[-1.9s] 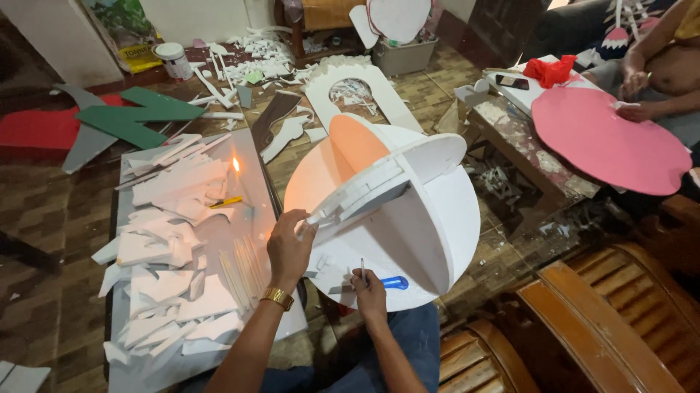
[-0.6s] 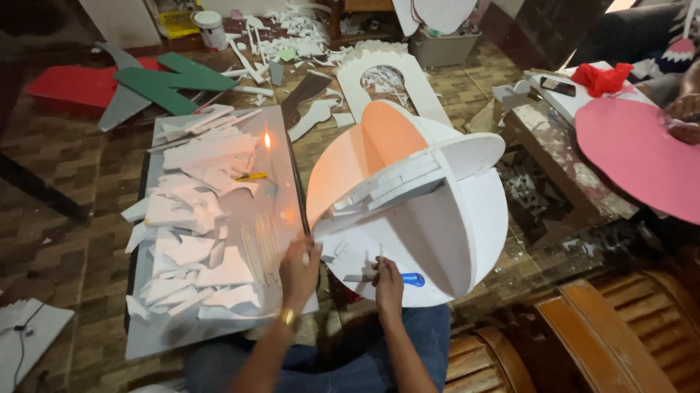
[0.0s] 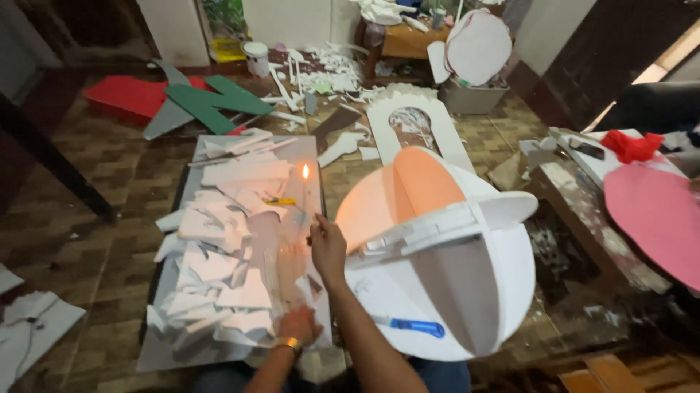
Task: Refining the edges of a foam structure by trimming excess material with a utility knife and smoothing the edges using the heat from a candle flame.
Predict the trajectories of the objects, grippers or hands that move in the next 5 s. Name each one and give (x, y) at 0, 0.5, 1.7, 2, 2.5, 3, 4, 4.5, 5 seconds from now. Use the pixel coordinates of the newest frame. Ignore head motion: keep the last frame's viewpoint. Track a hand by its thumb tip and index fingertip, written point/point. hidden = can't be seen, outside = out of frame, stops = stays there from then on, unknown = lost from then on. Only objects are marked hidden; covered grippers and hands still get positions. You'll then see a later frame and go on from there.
thin glue stick: (315, 222) (313, 184) (312, 182) (313, 183) (310, 184) (315, 182) (321, 264) (333, 280) hidden
left hand: (319, 326)/(310, 316) (320, 330)/(313, 317) (320, 331)/(313, 317) (321, 330)/(314, 316) (322, 330)/(316, 319) (323, 329)/(316, 312) (279, 289)/(276, 292) (256, 212)/(255, 201) (278, 232)/(274, 197)
right hand: (315, 228)/(315, 217) (319, 194)/(311, 194) (314, 192)/(314, 194) (314, 194)/(317, 192) (317, 191)/(311, 192) (321, 192)/(315, 193) (320, 267)/(319, 260) (328, 296)/(329, 291) unknown

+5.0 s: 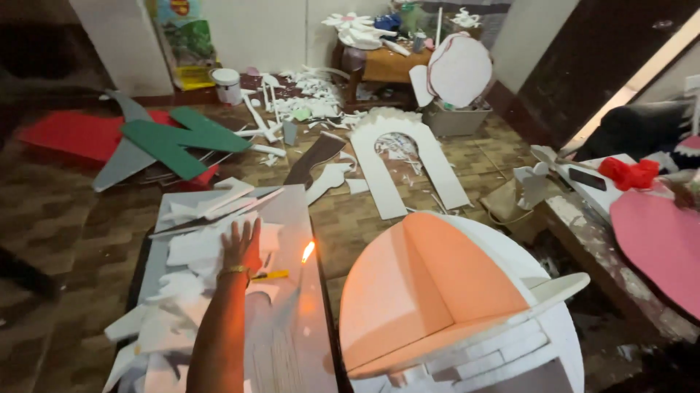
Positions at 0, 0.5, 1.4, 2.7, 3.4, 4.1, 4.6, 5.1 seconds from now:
thin glue stick: hidden hidden (429, 351) (429, 310) (432, 306) (433, 321) (404, 313) (408, 311)
white foam piece: (247, 242) (224, 254) (408, 339) (381, 304) (385, 301) (384, 308) stops
left hand: (264, 257)/(258, 219) (240, 272)/(207, 244) (408, 347)/(400, 326) (344, 316)/(343, 303) (350, 315)/(344, 295) (346, 323)/(339, 312) (343, 324)/(340, 301) (345, 326)/(341, 299)

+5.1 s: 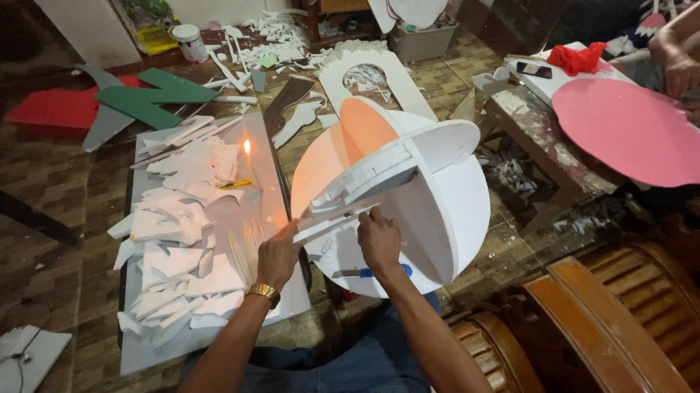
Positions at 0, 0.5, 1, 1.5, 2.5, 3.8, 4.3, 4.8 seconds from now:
thin glue stick: (355, 216) (383, 237) (385, 222) (384, 221) (386, 223) (383, 225) (385, 225) (370, 229)
white foam piece: (335, 223) (335, 220) (335, 216) (350, 210) stops
left hand: (303, 242)/(296, 220) (306, 238)/(298, 218) (308, 233)/(298, 225) (326, 223)/(311, 198) (323, 227)/(313, 217) (328, 225)/(316, 209) (327, 225)/(316, 209) (320, 230)/(311, 219)
right hand: (366, 224)/(364, 224) (379, 233)/(370, 237) (377, 216)/(375, 213) (372, 207)/(373, 203) (376, 209)/(374, 203) (361, 218)/(373, 206) (362, 220)/(377, 205) (368, 221)/(370, 215)

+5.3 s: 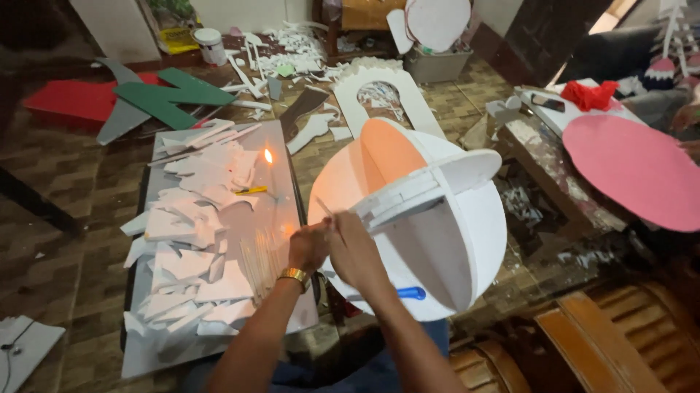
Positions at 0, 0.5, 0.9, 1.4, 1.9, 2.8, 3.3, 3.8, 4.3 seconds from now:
thin glue stick: (325, 209) (282, 167) (279, 159) stops
right hand: (327, 227)/(330, 220) (286, 172)/(294, 178) (286, 163)/(288, 169) (289, 166)/(289, 169) stops

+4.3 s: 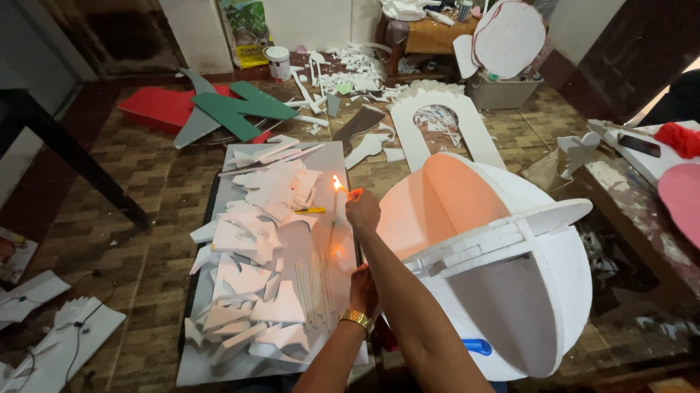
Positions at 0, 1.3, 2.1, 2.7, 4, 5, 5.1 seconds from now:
thin glue stick: (345, 190) (481, 297) (482, 286) (485, 280) (459, 280) stops
left hand: (377, 272)/(380, 273) (397, 288)/(388, 278) (393, 287)/(386, 277) stops
right hand: (352, 199)/(348, 200) (480, 316)/(475, 308) (487, 304)/(479, 296) (483, 301)/(480, 290) (472, 280)/(463, 280) (468, 276)/(459, 277) (471, 275)/(463, 274)

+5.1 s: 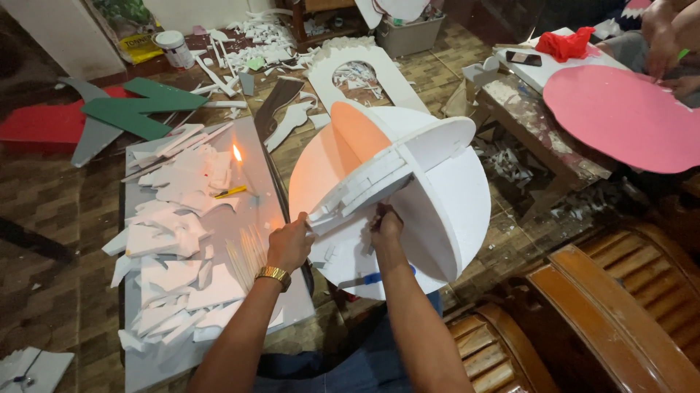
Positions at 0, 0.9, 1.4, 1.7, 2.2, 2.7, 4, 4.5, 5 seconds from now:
thin glue stick: (378, 210) hidden hidden hidden (372, 227) (380, 225) hidden hidden hidden
right hand: (387, 205)/(380, 206) (389, 205)/(386, 209) (389, 203)/(391, 207) (390, 203)/(393, 209) (394, 209)/(394, 208) (385, 216)/(384, 212) (382, 207)/(380, 201) (382, 207)/(382, 201) (382, 206)/(389, 206)

